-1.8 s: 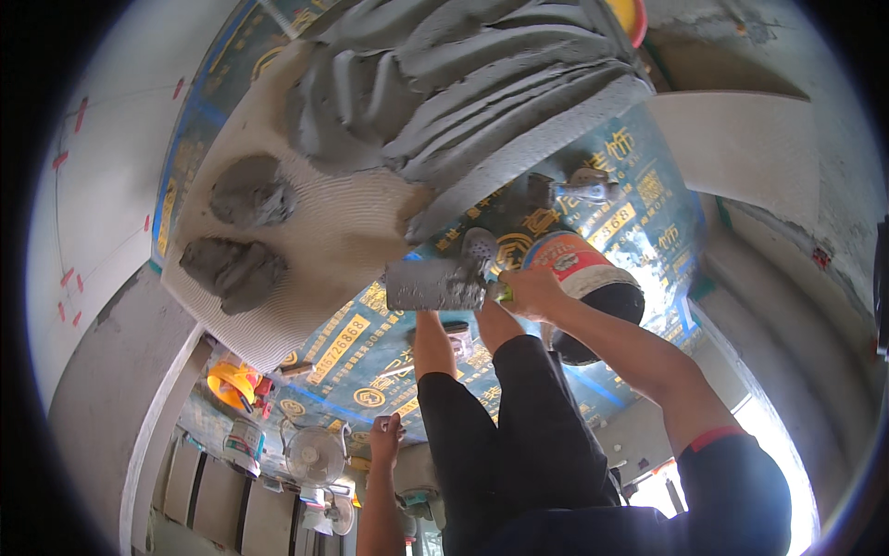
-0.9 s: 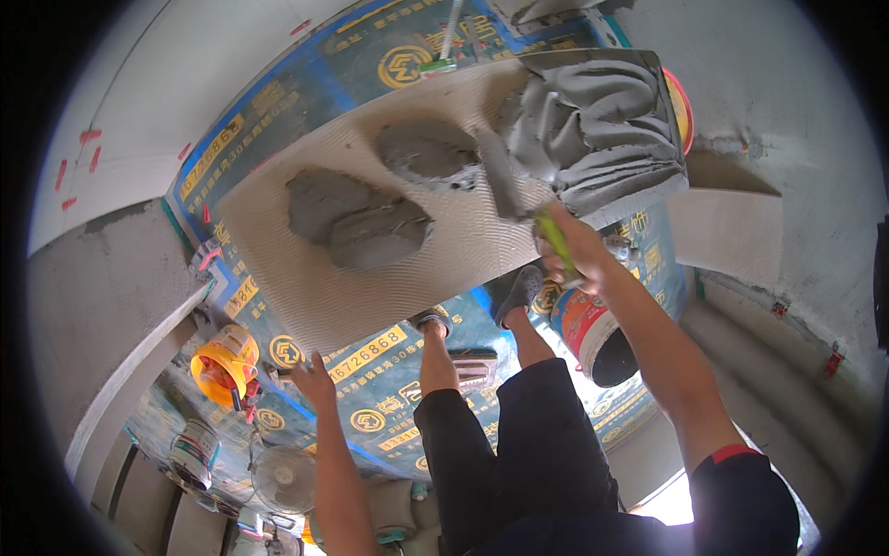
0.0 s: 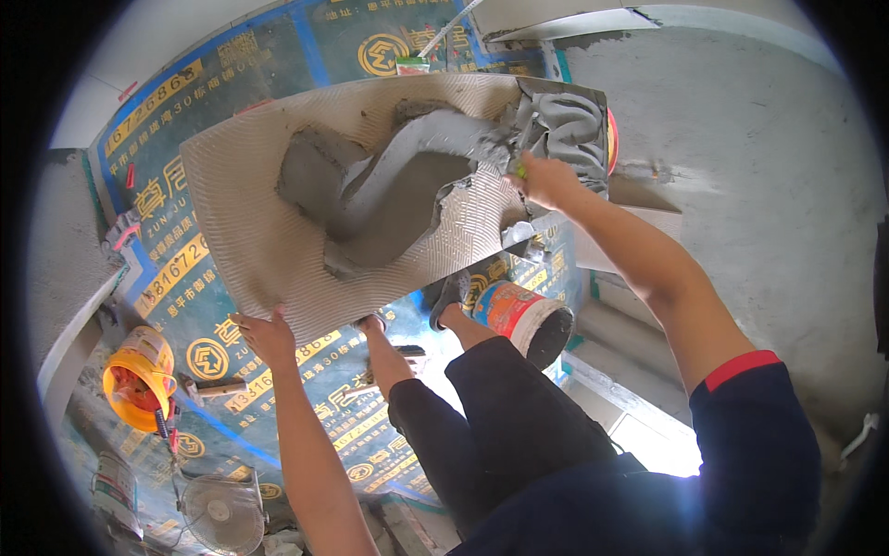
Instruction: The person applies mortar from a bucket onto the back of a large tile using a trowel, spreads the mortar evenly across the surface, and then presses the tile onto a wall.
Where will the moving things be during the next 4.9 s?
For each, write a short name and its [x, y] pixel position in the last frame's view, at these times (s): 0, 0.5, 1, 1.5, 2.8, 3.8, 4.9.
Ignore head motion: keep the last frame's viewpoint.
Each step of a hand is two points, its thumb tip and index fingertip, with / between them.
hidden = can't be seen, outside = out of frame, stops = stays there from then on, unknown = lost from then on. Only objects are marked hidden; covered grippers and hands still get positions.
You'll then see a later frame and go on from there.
green-handled trowel: [497, 156] [474, 203] [547, 148] [479, 128] [504, 131] [393, 194] [506, 75]
left hand: [281, 308]/[232, 316] [274, 311]/[227, 317] [264, 316]/[219, 320] [250, 332]/[209, 337] [268, 326]/[226, 337] [284, 312]/[234, 309] [280, 323]/[231, 317]
right hand: [507, 179]/[530, 167] [498, 233]/[513, 225] [558, 152]/[552, 178] [503, 150]/[509, 161] [529, 132]/[521, 157] [431, 218]/[453, 199] [507, 91]/[522, 99]

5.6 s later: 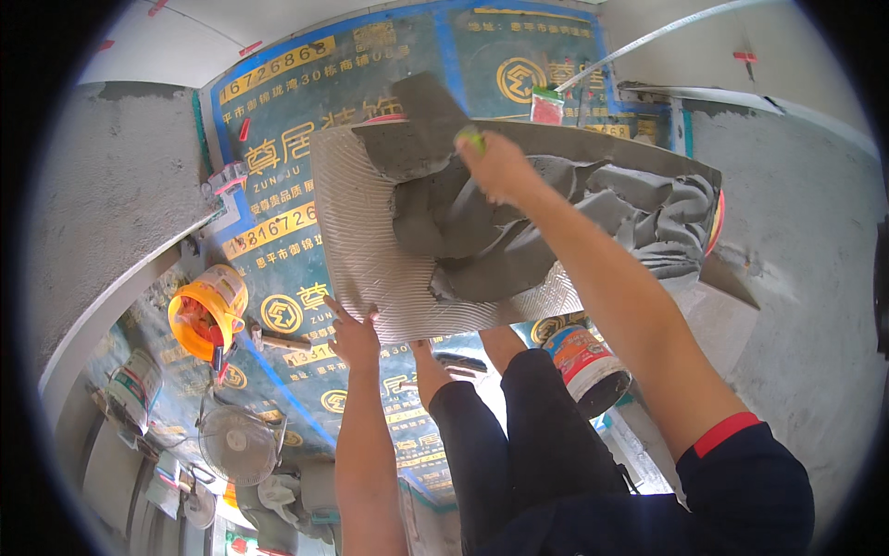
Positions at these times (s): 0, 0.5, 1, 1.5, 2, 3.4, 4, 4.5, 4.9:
green-handled trowel: [444, 122] [638, 348] [604, 432] [581, 397] [572, 378] [631, 403] [462, 221] [465, 249] [422, 288]
left hand: [375, 313]/[325, 300] [354, 320]/[318, 303] [346, 392]/[329, 390] [354, 452]/[341, 452] [376, 441]/[363, 448] [394, 439]/[377, 442] [384, 444]/[378, 448] [398, 438]/[394, 442] [403, 427]/[402, 430]
right hand: [466, 141]/[479, 154] [612, 388]/[621, 379] [597, 455]/[601, 451] [573, 417]/[570, 418] [564, 386]/[562, 390] [623, 424]/[618, 421] [503, 281]/[518, 261] [487, 265]/[492, 284] [454, 311]/[482, 291]

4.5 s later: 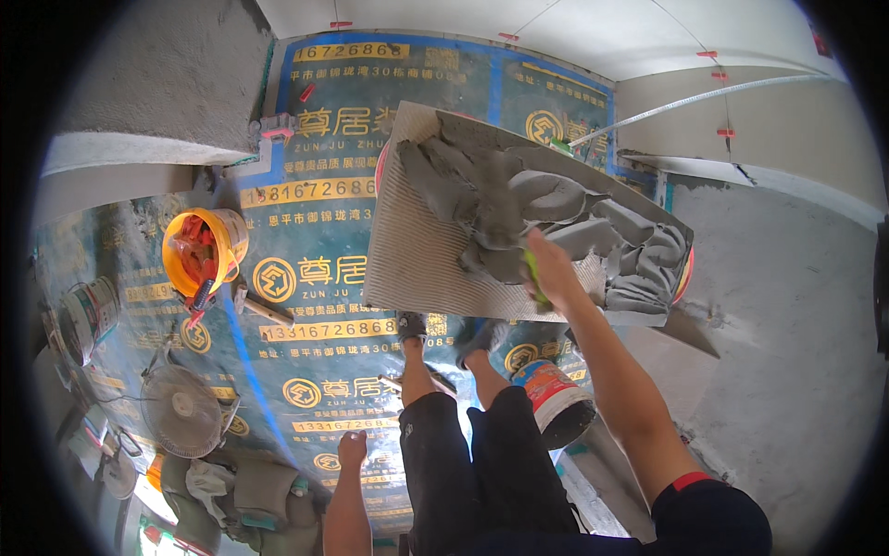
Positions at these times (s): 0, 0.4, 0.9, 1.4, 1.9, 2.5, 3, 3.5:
green-handled trowel: [508, 222] [453, 257] [488, 195] [488, 128] [448, 86] [393, 66] [375, 135] [472, 135]
left hand: [364, 433]/[356, 438] [372, 421]/[369, 426] [397, 446]/[397, 452] [431, 449]/[431, 454] [440, 447]/[440, 453] [465, 453]/[468, 458] [463, 442]/[465, 446] [457, 440]/[461, 445]
right hand: [526, 236]/[520, 259] [480, 280]/[503, 273] [518, 212]/[537, 202] [524, 143]/[535, 125] [489, 112]/[504, 95] [429, 86]/[450, 75] [407, 128]/[425, 115] [494, 132]/[502, 153]

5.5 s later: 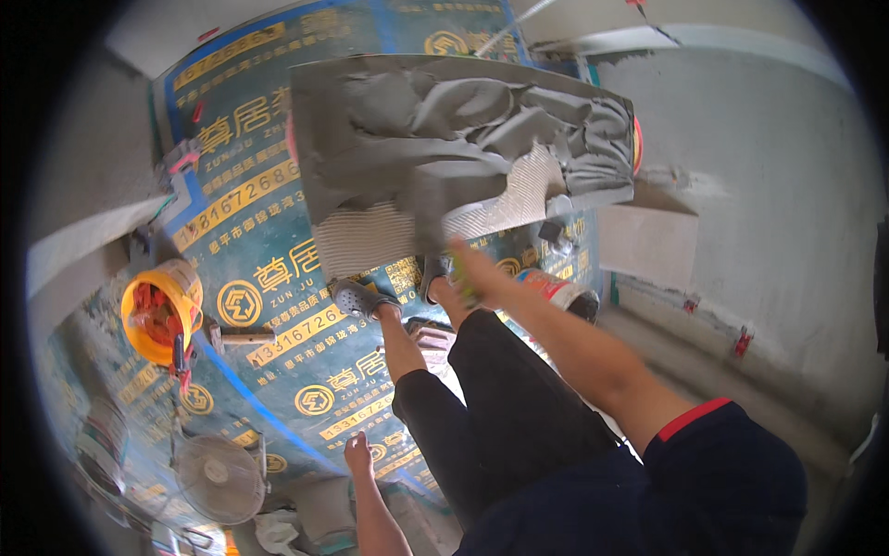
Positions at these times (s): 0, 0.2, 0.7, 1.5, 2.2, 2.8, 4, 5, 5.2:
green-handled trowel: [438, 225] [431, 242] [419, 215] [471, 195] [529, 195] [592, 205] [364, 282] [536, 208] [478, 238]
left hand: [363, 427]/[366, 431] [337, 413]/[339, 417] [330, 434]/[329, 439] [342, 405]/[339, 411] [362, 411]/[356, 417] [357, 412]/[354, 419] [336, 433]/[338, 434] [382, 436]/[379, 440] [389, 430]/[386, 437]
right hand: [458, 238]/[454, 262] [451, 269]/[464, 261] [436, 242]/[441, 245] [473, 229]/[472, 212] [531, 230]/[523, 234] [603, 217]/[590, 231] [374, 314]/[386, 316] [545, 240]/[538, 248] [496, 272]/[493, 272]

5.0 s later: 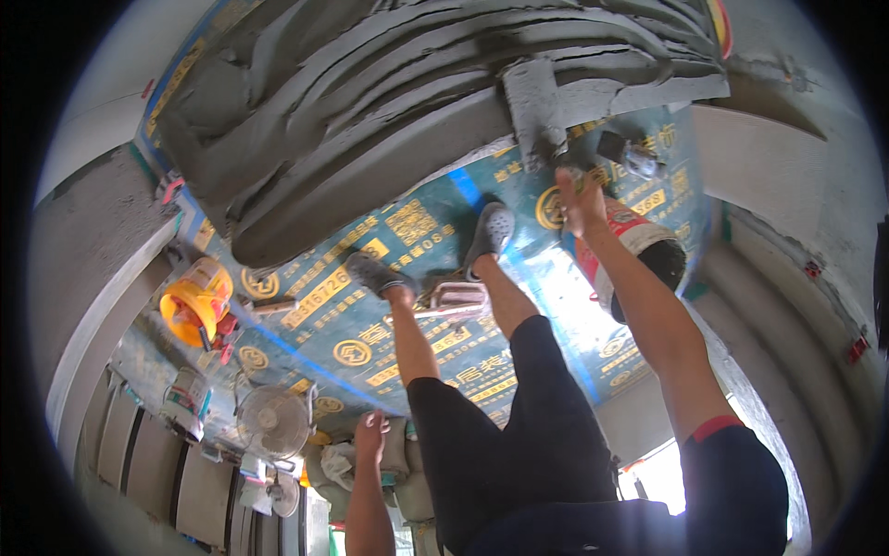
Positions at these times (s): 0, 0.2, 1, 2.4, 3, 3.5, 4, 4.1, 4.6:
green-handled trowel: [539, 122] [443, 187] [273, 270] [311, 162] [533, 31] outside outside outside outside
left hand: [377, 412]/[381, 413] [382, 407]/[386, 410] [366, 420]/[374, 420] [331, 400]/[339, 401] [355, 413]/[341, 391] [341, 381]/[325, 370] [351, 387]/[333, 372] [360, 384]/[344, 370] [363, 377]/[350, 367]
right hand: [556, 171]/[558, 182] [466, 235]/[482, 228] [299, 318]/[326, 295] [338, 201]/[368, 176] [562, 67]/[575, 75] outside/[627, 10] outside/[707, 13] outside outside

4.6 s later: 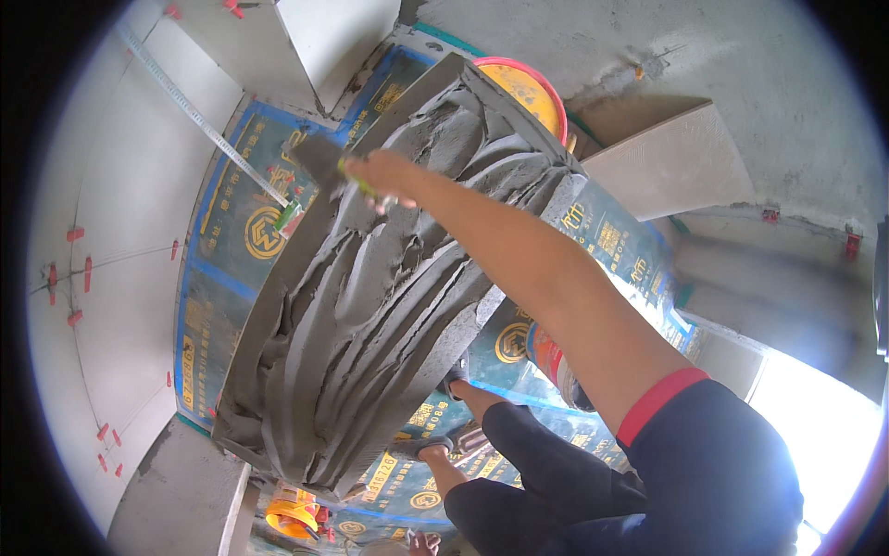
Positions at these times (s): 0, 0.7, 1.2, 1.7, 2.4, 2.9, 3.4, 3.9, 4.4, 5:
green-handled trowel: [331, 164] [562, 187] [552, 194] [481, 330] [479, 350] [500, 323] [354, 516] [407, 375] [362, 396] [278, 466]
left hand: [427, 526]/[418, 521] [411, 518]/[405, 512] [384, 520]/[386, 518] [388, 515]/[391, 516] [399, 519]/[404, 519] [399, 549]/[404, 547] [424, 547]/[432, 543] stops
right hand: [349, 180]/[366, 187] [575, 206]/[566, 209] [564, 232]/[568, 216] [511, 371]/[507, 352] [498, 388]/[503, 366] [518, 344]/[526, 320] [376, 533]/[372, 514] [419, 403]/[432, 375] [400, 421]/[398, 395] [309, 480]/[301, 457]

